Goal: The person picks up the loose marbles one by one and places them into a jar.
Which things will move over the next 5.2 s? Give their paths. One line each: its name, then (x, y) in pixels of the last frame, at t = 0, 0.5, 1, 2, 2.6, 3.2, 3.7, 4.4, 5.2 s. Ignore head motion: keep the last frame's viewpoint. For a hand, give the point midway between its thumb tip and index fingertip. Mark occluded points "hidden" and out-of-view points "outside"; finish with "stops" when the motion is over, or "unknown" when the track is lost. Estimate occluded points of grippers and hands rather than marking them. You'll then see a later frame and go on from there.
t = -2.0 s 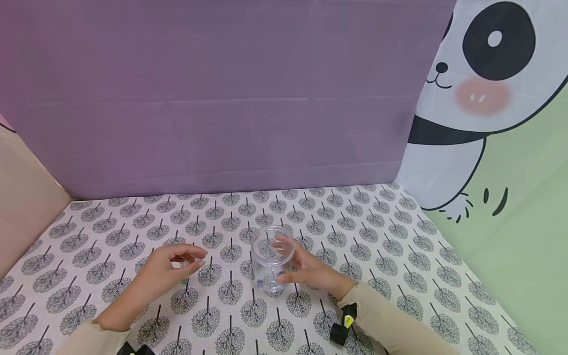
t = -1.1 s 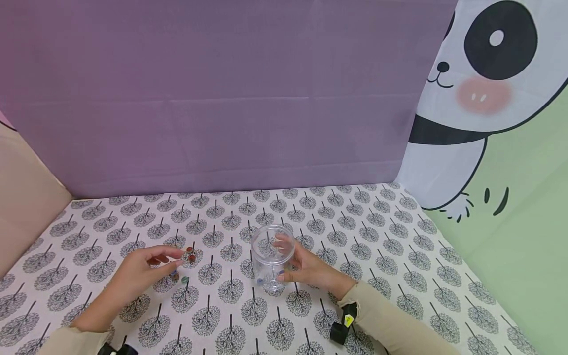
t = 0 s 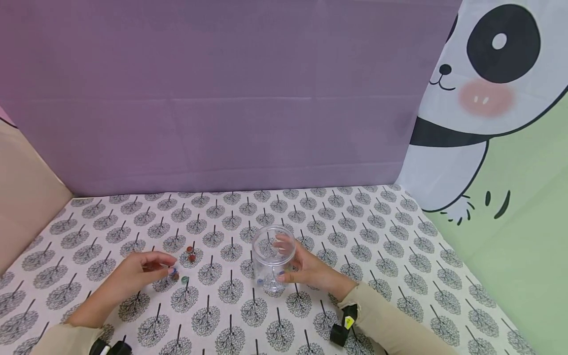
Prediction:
blue marble: (172, 270) (173, 270) (172, 271) (172, 272) (173, 266) (177, 261) (183, 258) (193, 259) (216, 258)
left hand: (171, 264) (171, 267) (171, 268) (172, 270) (171, 264) (176, 259) (182, 256) (192, 256) (213, 257)

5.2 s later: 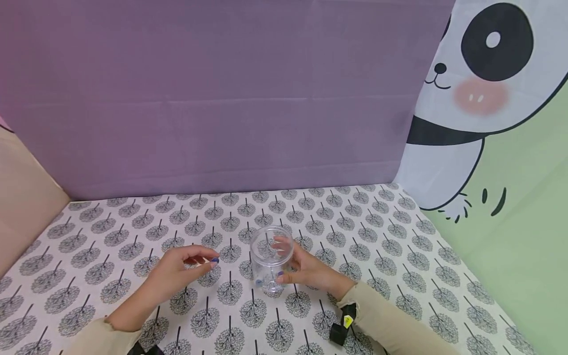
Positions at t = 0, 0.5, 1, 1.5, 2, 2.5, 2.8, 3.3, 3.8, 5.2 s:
blue marble: (215, 259) (225, 256) (231, 252) (237, 245) (244, 242) (251, 239) (254, 239) (271, 282) (271, 282) hidden
left hand: (212, 258) (222, 254) (228, 250) (235, 245) (241, 241) (247, 239) (250, 238) (252, 240) (251, 242) (215, 252)

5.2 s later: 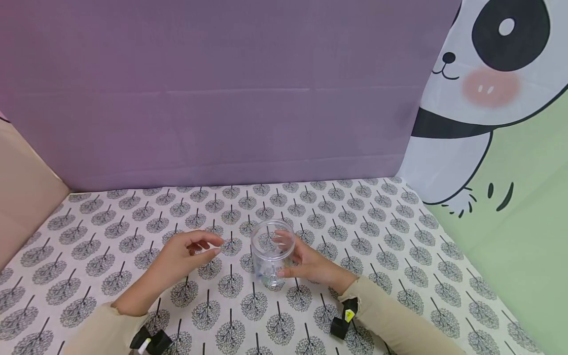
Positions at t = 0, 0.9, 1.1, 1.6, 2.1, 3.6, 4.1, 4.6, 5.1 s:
brown marble: hidden (177, 271) (177, 271) (177, 271) hidden hidden (177, 270) (177, 262) (182, 255)
left hand: (215, 246) (187, 251) (185, 252) (182, 256) (180, 261) (178, 269) (177, 265) (177, 258) (181, 252)

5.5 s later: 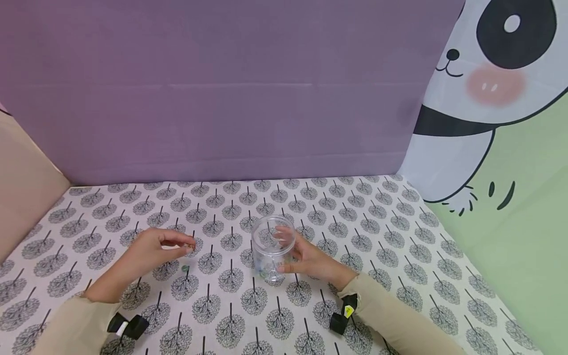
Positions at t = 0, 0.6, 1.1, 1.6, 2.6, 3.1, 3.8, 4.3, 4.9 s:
brown marble: (191, 247) (204, 243) (216, 239) (230, 234) (260, 230) (265, 230) (267, 231) hidden hidden
left hand: (190, 244) (202, 241) (214, 238) (227, 234) (256, 230) (260, 230) (260, 231) (258, 231) (244, 234)

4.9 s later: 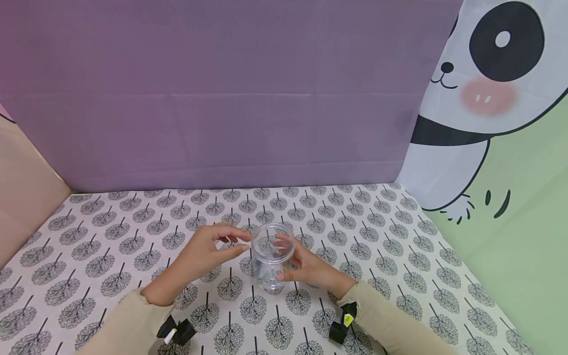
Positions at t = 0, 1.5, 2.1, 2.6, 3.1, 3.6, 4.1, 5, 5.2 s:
left hand: (244, 241) (189, 250) (182, 251) (182, 257) (182, 263) (182, 267) stops

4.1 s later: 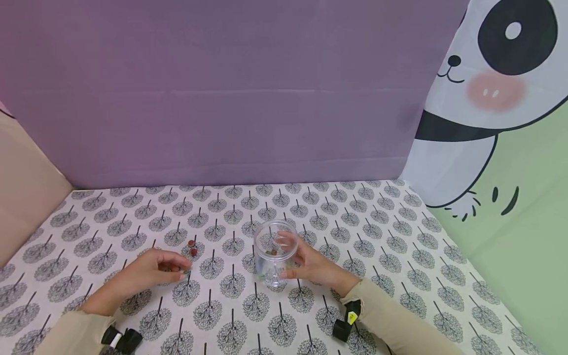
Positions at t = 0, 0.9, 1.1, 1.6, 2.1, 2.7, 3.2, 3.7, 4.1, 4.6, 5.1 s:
green marble: (186, 271) (186, 274) (186, 273) (187, 266) (190, 258) (202, 249) (218, 244) (231, 240) (243, 236) (253, 231) (259, 231)
left hand: (184, 268) (184, 270) (184, 269) (186, 261) (186, 255) (198, 245) (214, 244) (229, 240) (239, 234) (248, 231) (254, 229)

